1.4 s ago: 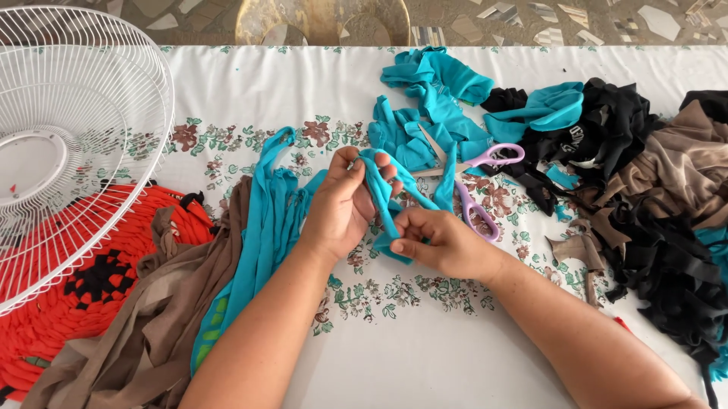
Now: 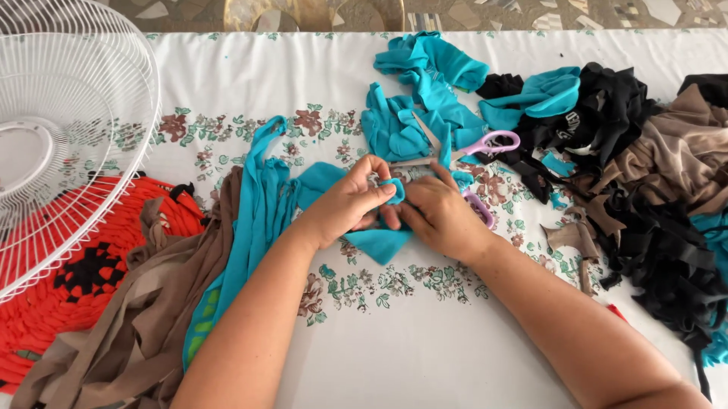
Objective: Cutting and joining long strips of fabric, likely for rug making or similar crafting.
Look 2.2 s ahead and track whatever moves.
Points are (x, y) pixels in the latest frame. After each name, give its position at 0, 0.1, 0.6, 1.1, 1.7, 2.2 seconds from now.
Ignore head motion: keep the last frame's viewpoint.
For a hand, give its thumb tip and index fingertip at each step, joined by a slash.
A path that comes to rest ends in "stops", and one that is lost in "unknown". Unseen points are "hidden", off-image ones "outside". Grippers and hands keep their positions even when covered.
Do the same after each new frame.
long turquoise fabric strip: (389, 216) (380, 212) (352, 260) (381, 218) (351, 250) (398, 184)
left hand: (393, 189)/(386, 179) (373, 167)/(364, 165) (336, 138)/(323, 138) (378, 151)/(373, 151) (361, 143)/(359, 148) (344, 145)/(362, 137)
right hand: (400, 208)/(404, 207) (397, 209)/(406, 215) (364, 315)/(404, 315) (384, 222)/(383, 186) (359, 264)/(387, 290) (417, 196)/(407, 219)

